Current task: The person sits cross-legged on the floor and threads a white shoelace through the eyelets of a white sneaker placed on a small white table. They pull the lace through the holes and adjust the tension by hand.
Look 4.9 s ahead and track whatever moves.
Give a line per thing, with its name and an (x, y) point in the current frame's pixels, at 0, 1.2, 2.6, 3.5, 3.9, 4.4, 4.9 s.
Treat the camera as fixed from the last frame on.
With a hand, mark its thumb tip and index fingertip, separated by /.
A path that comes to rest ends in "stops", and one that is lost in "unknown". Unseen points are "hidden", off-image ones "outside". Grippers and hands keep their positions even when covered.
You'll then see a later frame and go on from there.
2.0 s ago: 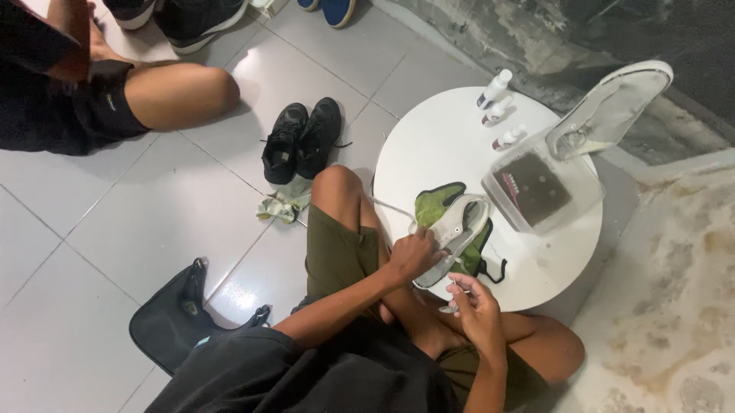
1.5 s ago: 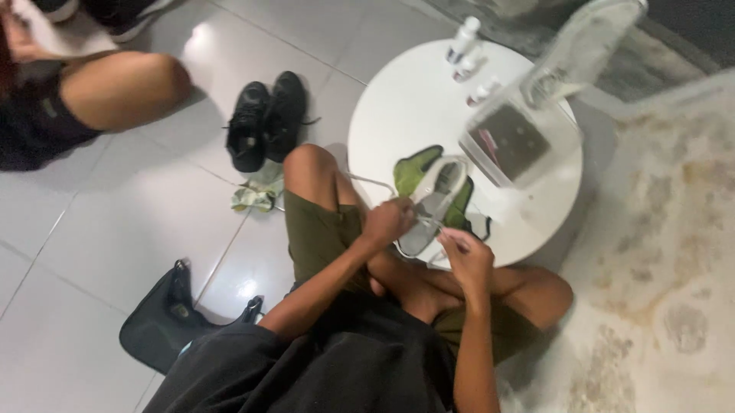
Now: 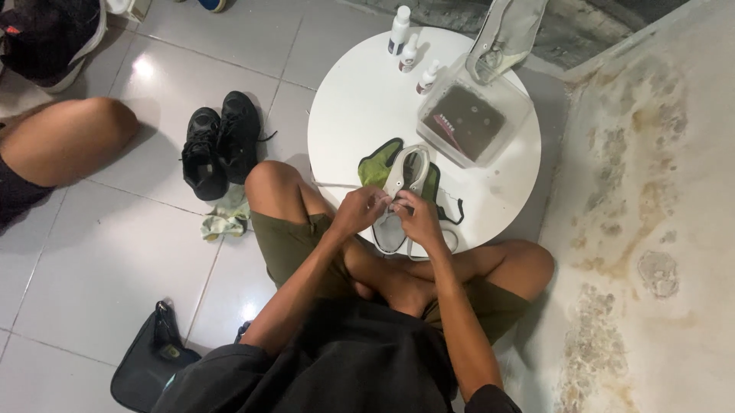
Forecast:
white shoelace: (392, 204) (295, 164) (389, 207) stops
left hand: (386, 199)/(386, 196) (107, 101)/(120, 108) (384, 197)/(381, 202) (389, 199)/(380, 206) (382, 202)/(380, 197) (378, 197)/(374, 199) (387, 199)/(383, 196)
right hand: (395, 207)/(396, 194) (407, 220)/(405, 204) (396, 204)/(394, 207) stops

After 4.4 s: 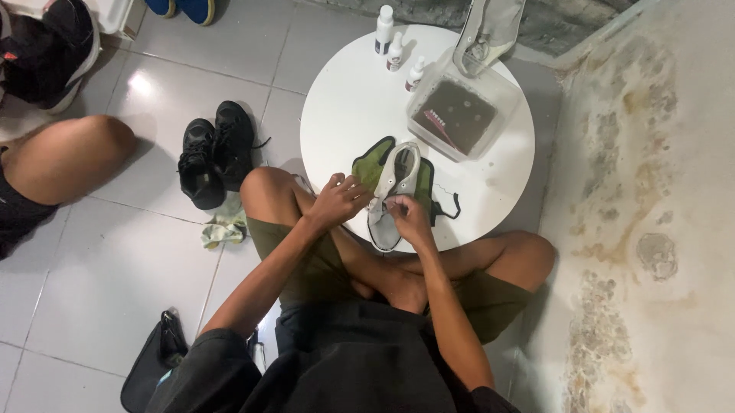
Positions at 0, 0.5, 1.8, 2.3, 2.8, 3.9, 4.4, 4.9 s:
white shoelace: (380, 206) (381, 204) (379, 209) (385, 206) (388, 207) (349, 192) (335, 183) (319, 178)
left hand: (370, 196)/(366, 198) (380, 198)/(377, 196) (375, 200)/(377, 196) (369, 199)/(376, 192) (374, 199)/(372, 197) (317, 179)/(318, 173) (284, 165)/(280, 161) (236, 155)/(231, 153)
right hand: (389, 205)/(387, 202) (389, 204)/(386, 201) (387, 204)/(386, 200) (394, 215)/(396, 206) (411, 211)/(408, 208) (419, 209)/(408, 204) (416, 210)/(407, 205) (411, 225)/(407, 197)

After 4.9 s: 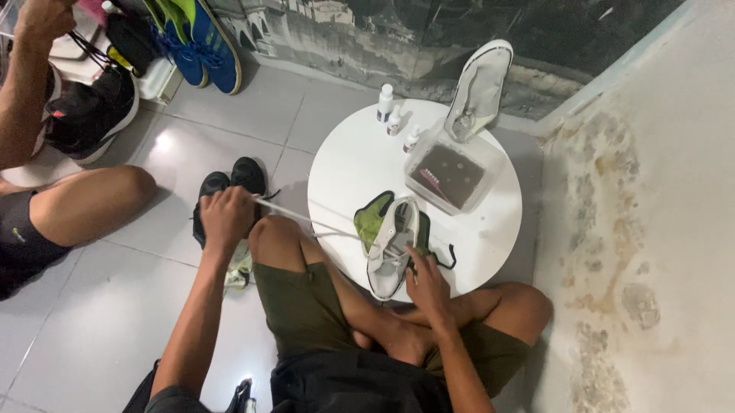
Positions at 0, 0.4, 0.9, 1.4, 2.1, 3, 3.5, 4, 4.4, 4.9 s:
white sneaker: (393, 247) (393, 248) (393, 246) (394, 246) (396, 246) (393, 245) (392, 250) (402, 239) (406, 234) (400, 248)
white shoelace: (324, 226) (304, 229) (335, 236) (357, 245) (367, 258) (357, 253) (372, 269) (365, 262) (316, 251) (318, 272)
left hand: (250, 203)/(246, 201) (203, 187)/(188, 200) (251, 230)/(257, 236) (368, 265)/(366, 247) (376, 263)/(377, 255) (371, 259)/(368, 258) (363, 266)/(361, 264) (358, 275)/(359, 279) (236, 230)/(216, 221) (177, 286)/(189, 232)
right hand: (408, 273)/(405, 245) (411, 270)/(407, 246) (407, 277)/(412, 256) (393, 301)/(394, 298) (394, 305)/(392, 300) (382, 321)/(387, 302) (397, 305)/(394, 297) (374, 272)/(377, 263) (378, 264)/(382, 263) (389, 260)/(388, 258)

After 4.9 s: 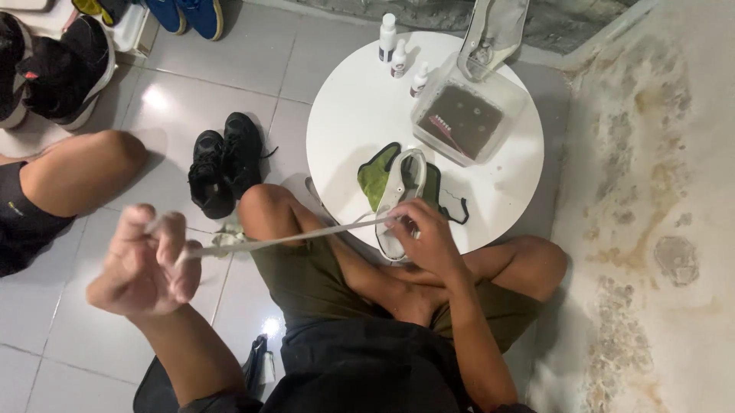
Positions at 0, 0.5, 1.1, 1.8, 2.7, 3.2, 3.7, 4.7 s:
white sneaker: (402, 203) (404, 200) (400, 189) (397, 178) (397, 178) (397, 178) (397, 178) (399, 185)
white shoelace: (310, 234) (417, 211) (453, 209) (432, 206) (410, 209) (394, 209) (395, 208) (408, 216)
left hand: (148, 260)/(149, 201) (389, 222)/(388, 206) (387, 209)/(390, 203) (434, 206)/(432, 202) (353, 195)/(343, 216) (330, 209)/(337, 191) (405, 210)/(406, 203) (404, 207)/(407, 207)
right hand: (390, 217)/(389, 214) (446, 208)/(445, 203) (537, 207)/(554, 211) (444, 215)/(456, 180) (501, 212)/(497, 207) (454, 203)/(450, 201) (402, 210)/(403, 199) (417, 209)/(416, 209)

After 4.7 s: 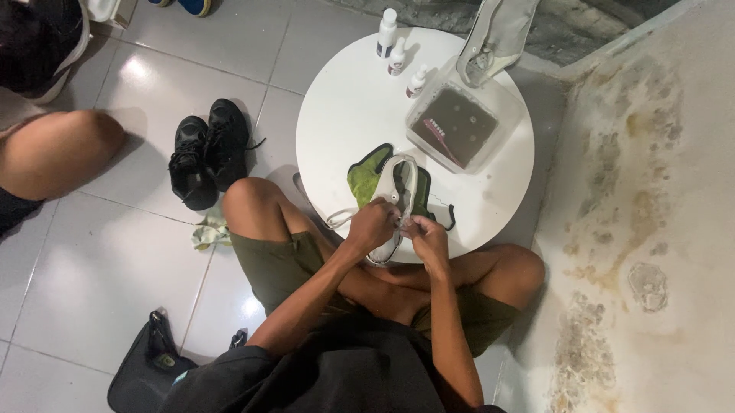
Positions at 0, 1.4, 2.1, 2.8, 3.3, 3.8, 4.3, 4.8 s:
white shoelace: (397, 225) (429, 219) (491, 247) (412, 221) (398, 218) (404, 217) (402, 216) (432, 227)
left hand: (394, 218)/(397, 217) (382, 224)/(390, 215) (380, 221)/(388, 215) (394, 216)/(397, 210) (399, 215)/(401, 209) (396, 218)/(393, 214) (392, 217)/(408, 200) (372, 221)/(385, 210)
right hand: (407, 219)/(405, 219) (488, 215)/(481, 241) (711, 286)/(695, 306) (420, 231)/(419, 220) (401, 220)/(404, 216) (411, 216)/(417, 222) (409, 218)/(407, 213) (497, 246)/(496, 244)

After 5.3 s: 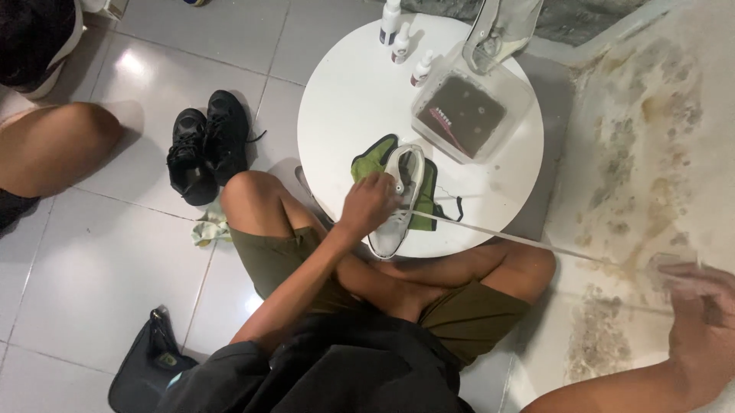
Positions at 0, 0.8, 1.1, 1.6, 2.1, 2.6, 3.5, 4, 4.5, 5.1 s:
white shoelace: (500, 235) (391, 209) (388, 206) (387, 206) (393, 204) (392, 200) (344, 188) (396, 208) (392, 203) (393, 209)
left hand: (401, 200)/(391, 185) (381, 200)/(387, 199) (380, 201)/(386, 197) (384, 195)/(386, 191) (366, 181)/(371, 185) (312, 139)/(321, 149) (206, 126)/(210, 117) (382, 194)/(383, 191) (388, 200)/(388, 195) (384, 194)/(379, 197)
right hand: (675, 285)/(667, 282) (399, 204)/(396, 199) (394, 200)/(391, 196) (393, 198)/(391, 194) (414, 222)/(415, 198) (424, 223)/(426, 218) (403, 215)/(403, 200) (410, 209)/(404, 198) (396, 203)/(399, 199) (407, 199)/(410, 210)

